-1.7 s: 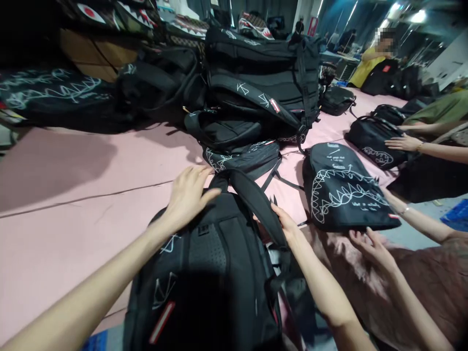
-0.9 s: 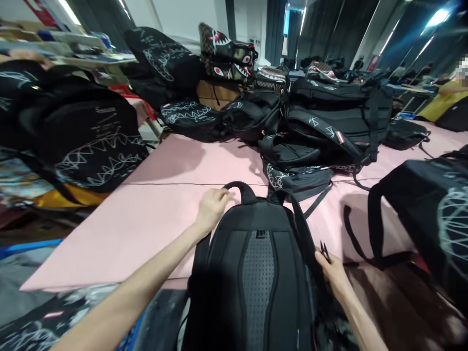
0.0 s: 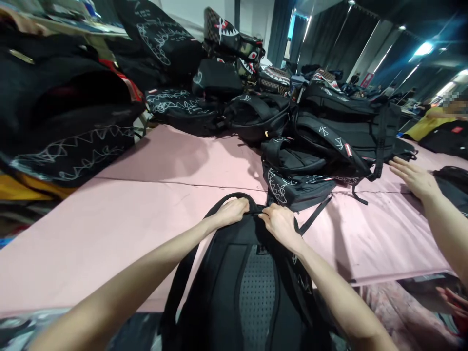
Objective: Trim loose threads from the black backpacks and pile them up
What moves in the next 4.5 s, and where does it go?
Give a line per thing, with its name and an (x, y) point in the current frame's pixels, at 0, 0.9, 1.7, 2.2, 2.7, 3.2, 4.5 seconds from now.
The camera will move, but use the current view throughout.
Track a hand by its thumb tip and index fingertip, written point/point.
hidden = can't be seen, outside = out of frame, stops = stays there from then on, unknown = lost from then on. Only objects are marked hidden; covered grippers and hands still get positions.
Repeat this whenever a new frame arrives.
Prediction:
black backpack with white scribble print: (252, 281) (251, 287) (251, 286) (253, 287) (247, 304) outside outside
small black thread snips: (261, 211) (258, 211) (257, 210) (280, 195) (250, 194) (258, 197) outside
left hand: (243, 209)/(245, 212) (242, 210)/(245, 213) (244, 209)/(246, 212) (231, 203)/(242, 189) (199, 259)/(217, 243) outside/(158, 343) outside
right hand: (261, 215)/(264, 217) (257, 213)/(259, 214) (257, 212)/(259, 214) (273, 198)/(273, 201) (242, 204)/(243, 204) (249, 204)/(253, 205) outside

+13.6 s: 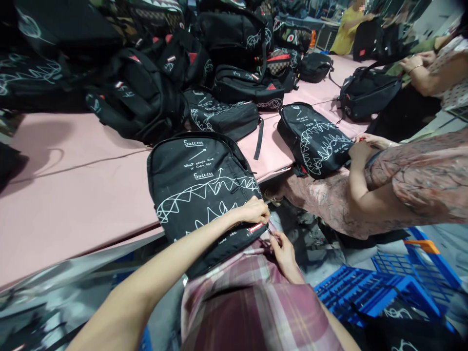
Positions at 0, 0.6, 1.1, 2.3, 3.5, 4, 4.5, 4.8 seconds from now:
small black thread snips: (273, 232) (268, 231) (274, 220) (268, 223) (269, 223) (266, 224) (261, 228) (258, 230)
left hand: (266, 221)/(263, 224) (267, 222)/(265, 224) (262, 261)/(264, 261) (246, 235)/(250, 234) stops
right hand: (272, 237)/(270, 234) (267, 233)/(267, 233) (276, 224)/(275, 221) (271, 224)/(267, 221) (271, 225)/(268, 221) (267, 228)/(263, 224) (262, 230)/(257, 228) (260, 232)/(257, 230)

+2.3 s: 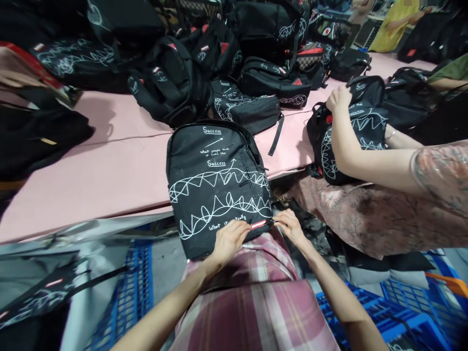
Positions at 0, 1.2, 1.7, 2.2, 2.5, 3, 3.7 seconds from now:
small black thread snips: (272, 222) (273, 223) (270, 223) (265, 226) (261, 228) (263, 243) (271, 219)
left hand: (248, 231)/(252, 230) (248, 230)/(251, 230) (247, 230)/(251, 230) (247, 230)/(250, 230) (246, 230)/(249, 231) (240, 215)/(243, 218) (257, 257)/(257, 261)
right hand: (275, 224)/(272, 220) (275, 225)/(272, 221) (270, 227)/(267, 223) (265, 229)/(261, 225) (262, 230)/(260, 227) (263, 239)/(261, 239) (275, 221)/(271, 220)

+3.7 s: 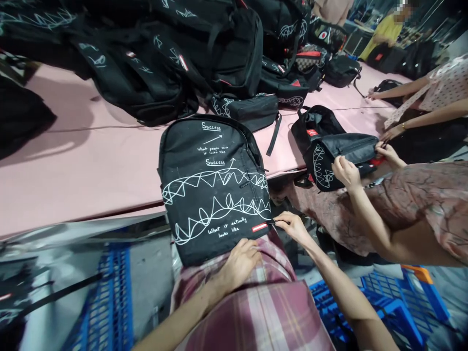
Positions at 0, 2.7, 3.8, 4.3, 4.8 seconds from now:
black backpack with white scribble print: (215, 187) (210, 156) (215, 166) (207, 148) (216, 156)
small black thread snips: (272, 221) (266, 179) (248, 154) (257, 149) (258, 147)
left hand: (260, 259)/(259, 264) (234, 157)/(235, 163) (172, 78)/(170, 55) (217, 127)/(221, 116) outside
right hand: (276, 223)/(273, 222) (261, 176)/(261, 182) (249, 156)/(248, 154) (245, 148)/(251, 154) (248, 146)/(251, 154)

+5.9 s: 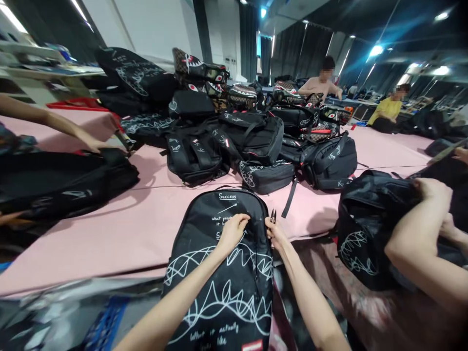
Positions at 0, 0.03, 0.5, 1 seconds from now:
black backpack with white scribble print: (222, 268) (222, 268) (229, 230) (227, 223)

